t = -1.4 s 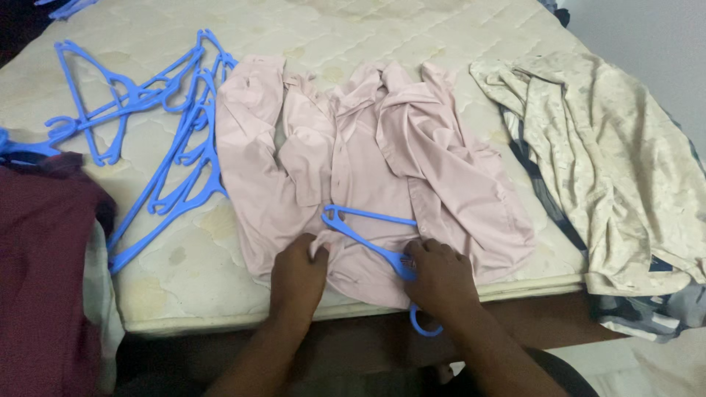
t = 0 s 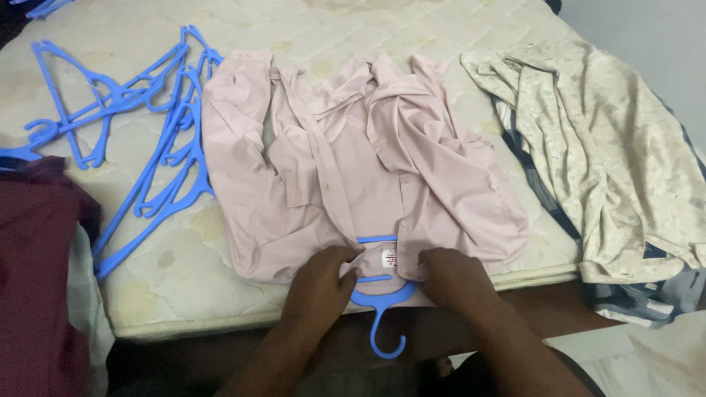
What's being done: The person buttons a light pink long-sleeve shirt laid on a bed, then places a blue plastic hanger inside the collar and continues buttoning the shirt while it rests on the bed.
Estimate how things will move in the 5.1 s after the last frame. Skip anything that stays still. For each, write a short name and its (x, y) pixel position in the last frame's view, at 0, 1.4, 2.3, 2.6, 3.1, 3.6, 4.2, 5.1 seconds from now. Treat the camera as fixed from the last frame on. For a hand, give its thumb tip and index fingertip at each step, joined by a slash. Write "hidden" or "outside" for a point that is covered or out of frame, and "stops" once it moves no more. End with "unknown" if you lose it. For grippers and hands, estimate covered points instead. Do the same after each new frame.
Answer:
left hand: (356, 270)/(352, 254) (355, 252)/(352, 249) (358, 257)/(360, 256) (358, 255)/(362, 257) (358, 253)/(362, 256) (357, 252)/(362, 256) (359, 254)/(364, 255) (361, 268)/(357, 258)
right hand: (423, 281)/(420, 259) (378, 263)/(369, 256) (367, 266)/(363, 253) (365, 260)/(365, 250) (370, 265)/(367, 257) (366, 261)/(362, 253) (365, 260)/(373, 248) (376, 264)/(374, 258)

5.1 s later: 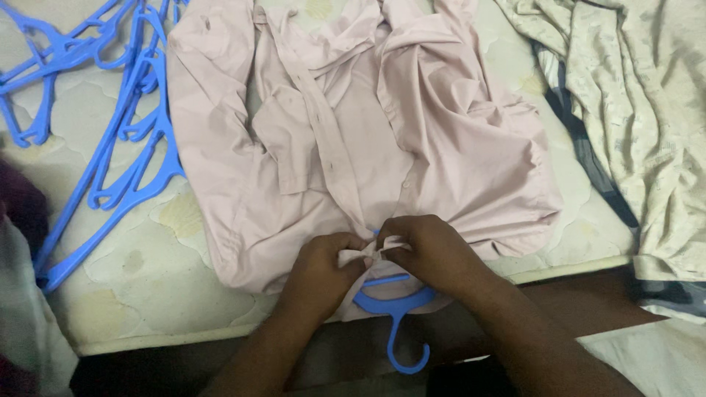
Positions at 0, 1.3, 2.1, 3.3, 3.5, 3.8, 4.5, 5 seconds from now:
left hand: (370, 262)/(365, 249) (372, 255)/(369, 249) (368, 253)/(364, 244) (366, 261)/(365, 250) (365, 260)/(363, 249) (368, 263)/(360, 254) (365, 246)/(367, 246) (386, 289)/(388, 272)
right hand: (388, 257)/(385, 248) (384, 258)/(384, 241) (378, 256)/(384, 244) (378, 260)/(377, 249) (379, 263)/(377, 252) (380, 263)/(377, 246) (378, 251)/(379, 232) (406, 230)/(410, 241)

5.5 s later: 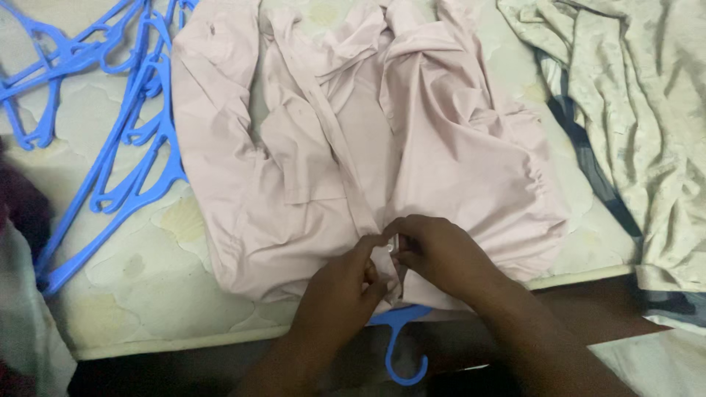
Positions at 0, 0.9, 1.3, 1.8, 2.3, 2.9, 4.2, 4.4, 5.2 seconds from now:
left hand: (387, 283)/(383, 245) (400, 288)/(386, 285) (364, 254)/(347, 228) (364, 247)/(365, 245) stops
right hand: (401, 261)/(388, 239) (391, 238)/(387, 232) (389, 243)/(384, 235) (386, 246)/(385, 238) (385, 245)/(375, 232) (380, 247)/(378, 239) (382, 245)/(378, 236) (380, 245)/(374, 235) (383, 245)/(380, 236)

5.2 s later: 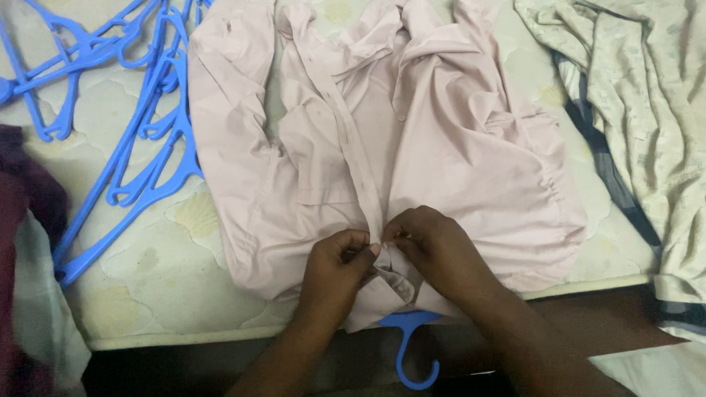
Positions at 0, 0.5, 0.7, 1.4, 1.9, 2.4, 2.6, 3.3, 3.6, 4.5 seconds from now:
right hand: (395, 245)/(392, 236) (392, 248)/(394, 238) (391, 248)/(396, 239) (396, 247)/(388, 239) (396, 247)/(392, 239) (393, 247)/(391, 243) (389, 249)/(389, 243) (392, 254)/(386, 243) (394, 254)/(390, 246) (395, 261)/(390, 247)

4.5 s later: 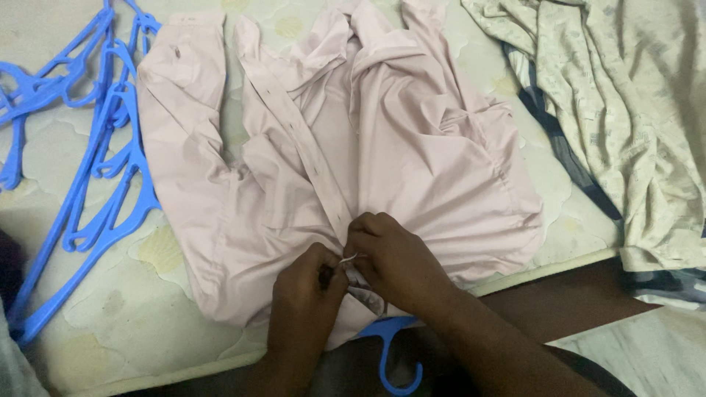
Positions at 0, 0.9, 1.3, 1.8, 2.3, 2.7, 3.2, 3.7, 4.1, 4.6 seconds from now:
blue plastic hanger: (387, 329) (387, 329) (387, 329) (387, 329) (387, 329) (387, 329) (371, 329) (380, 347) (388, 363) (388, 363)
left hand: (342, 268)/(334, 268) (340, 265)/(339, 259) (338, 264)/(341, 255) (339, 264)/(341, 261) (339, 257)/(342, 245) (333, 265)/(340, 239) (329, 270)/(336, 242) (334, 268)/(335, 238) (334, 267)/(335, 239) (323, 251)/(319, 223)
right hand: (357, 267)/(351, 253) (355, 265)/(352, 250) (355, 266)/(349, 253) (356, 262)/(351, 252) (361, 246)/(359, 235) (364, 254)/(372, 240) (369, 370)/(369, 330) (357, 381)/(359, 348) (361, 285)/(384, 251) (370, 223)/(374, 214)

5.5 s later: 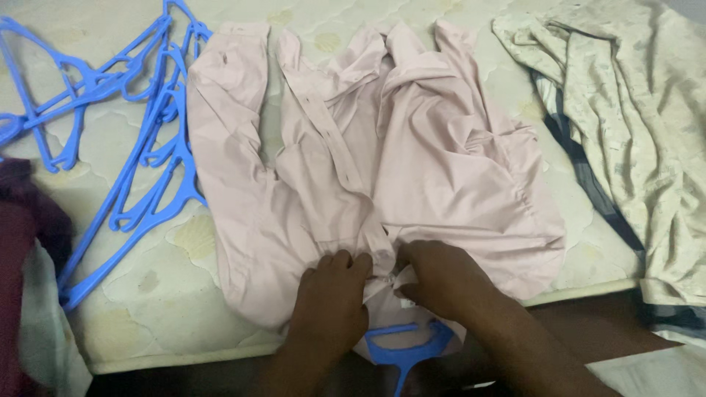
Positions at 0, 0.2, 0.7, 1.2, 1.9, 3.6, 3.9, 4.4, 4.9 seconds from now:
light pink long-sleeve shirt: (375, 185) (375, 188) (372, 190) (374, 194) (369, 198) (369, 197) (370, 198) stops
left hand: (355, 306)/(365, 273) (354, 314)/(366, 282) (381, 265)/(369, 234) (379, 258)/(371, 240) (393, 283)/(391, 254) (367, 270)/(361, 230) (363, 270)/(360, 230) (354, 241)/(344, 227) (360, 248)/(360, 243)
right hand: (401, 296)/(399, 268) (405, 307)/(403, 283) (405, 241)/(403, 232) (396, 255)/(401, 250) (390, 262)/(397, 250) outside (383, 256)/(369, 224) (384, 246)/(373, 233) (383, 248)/(374, 235)

